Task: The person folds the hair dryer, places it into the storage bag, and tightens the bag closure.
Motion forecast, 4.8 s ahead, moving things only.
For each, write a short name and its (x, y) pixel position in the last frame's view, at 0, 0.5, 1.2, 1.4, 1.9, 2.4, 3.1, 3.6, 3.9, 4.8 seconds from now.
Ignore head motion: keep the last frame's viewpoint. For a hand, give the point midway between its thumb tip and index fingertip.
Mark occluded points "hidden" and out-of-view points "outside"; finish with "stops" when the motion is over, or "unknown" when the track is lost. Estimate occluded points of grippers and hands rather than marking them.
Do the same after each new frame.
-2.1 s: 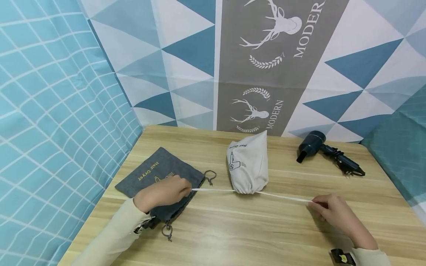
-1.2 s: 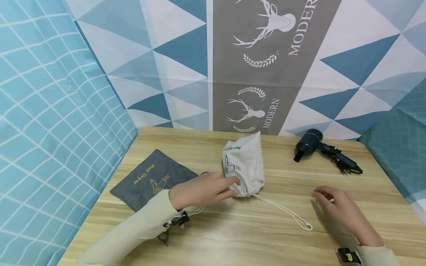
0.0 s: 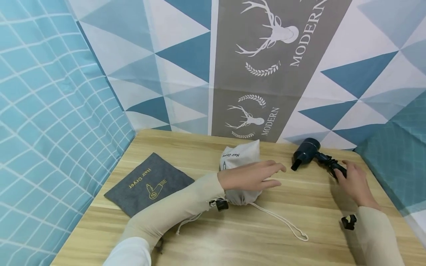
dark teal folding hair dryer: (317, 156) (317, 155) (320, 155) (321, 156) (320, 160) (318, 156) (309, 146) (304, 144) (296, 144) (276, 156)
left hand: (282, 179) (303, 172) (311, 158) (307, 156) (305, 159) (306, 151) (298, 135) (290, 132) (282, 132) (261, 146)
right hand: (339, 166) (334, 165) (336, 168) (338, 167) (339, 171) (336, 165) (328, 158) (326, 155) (320, 156) (304, 166)

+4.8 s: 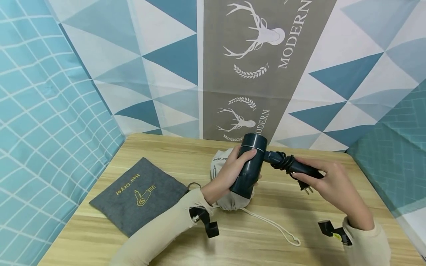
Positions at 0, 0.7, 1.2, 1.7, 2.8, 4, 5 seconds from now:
dark teal folding hair dryer: (263, 158) (247, 177) (241, 184) (230, 201) (227, 204) (228, 216) (229, 215)
left hand: (249, 149) (229, 165) (225, 169) (222, 177) (213, 181) (217, 190) (219, 188)
right hand: (293, 168) (274, 187) (270, 196) (258, 205) (255, 214) (245, 221) (243, 217)

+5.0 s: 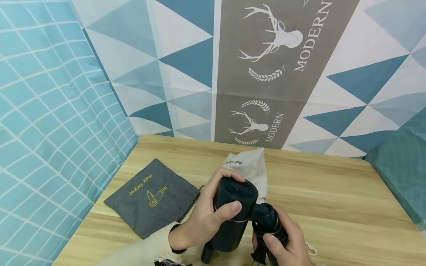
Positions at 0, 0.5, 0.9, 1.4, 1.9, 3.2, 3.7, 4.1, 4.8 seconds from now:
dark teal folding hair dryer: (246, 219) (245, 220) (245, 220) (243, 224) (244, 227) (220, 195) (212, 179) (220, 174) (218, 192)
left hand: (237, 191) (236, 191) (234, 191) (230, 196) (231, 199) (198, 170) (182, 149) (192, 143) (190, 169)
right hand: (259, 221) (259, 220) (259, 220) (258, 222) (261, 222) (245, 206) (235, 206) (244, 199) (249, 205)

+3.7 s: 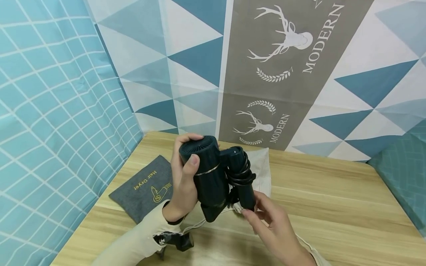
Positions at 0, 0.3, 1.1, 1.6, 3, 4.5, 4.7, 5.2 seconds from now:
dark teal folding hair dryer: (221, 176) (228, 172) (225, 190) (224, 210) (219, 223) (217, 210) (218, 211) (216, 217)
dark gray drawstring bag: (152, 191) (152, 191) (152, 191) (152, 191) (163, 188) (164, 189) (167, 191) (175, 195)
left hand: (194, 146) (203, 140) (198, 167) (195, 191) (176, 191) (181, 189) (183, 187) (186, 186)
right hand: (242, 204) (251, 197) (255, 204) (252, 210) (240, 225) (245, 222) (244, 224) (236, 228)

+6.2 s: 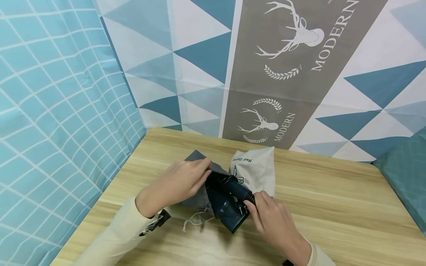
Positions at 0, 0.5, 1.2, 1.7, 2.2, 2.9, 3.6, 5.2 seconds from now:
dark teal folding hair dryer: (227, 199) (227, 202) (231, 203) (231, 204) (230, 216) (221, 212) (218, 213) (216, 221)
dark gray drawstring bag: (196, 185) (195, 187) (207, 188) (205, 188) (204, 191) (203, 191) (204, 191) (208, 183)
left hand: (204, 174) (209, 179) (215, 186) (215, 189) (219, 196) (217, 195) (220, 196) (225, 210)
right hand: (247, 207) (240, 210) (247, 204) (250, 208) (248, 231) (225, 214) (217, 210) (218, 221)

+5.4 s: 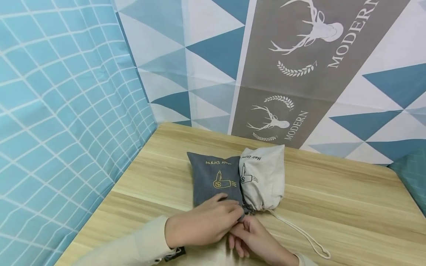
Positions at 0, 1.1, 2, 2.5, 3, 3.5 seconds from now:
left hand: (232, 223) (191, 216) (185, 214) (181, 208) (173, 203) (161, 202)
right hand: (225, 236) (242, 225) (254, 225) (267, 211) (276, 209) (288, 214)

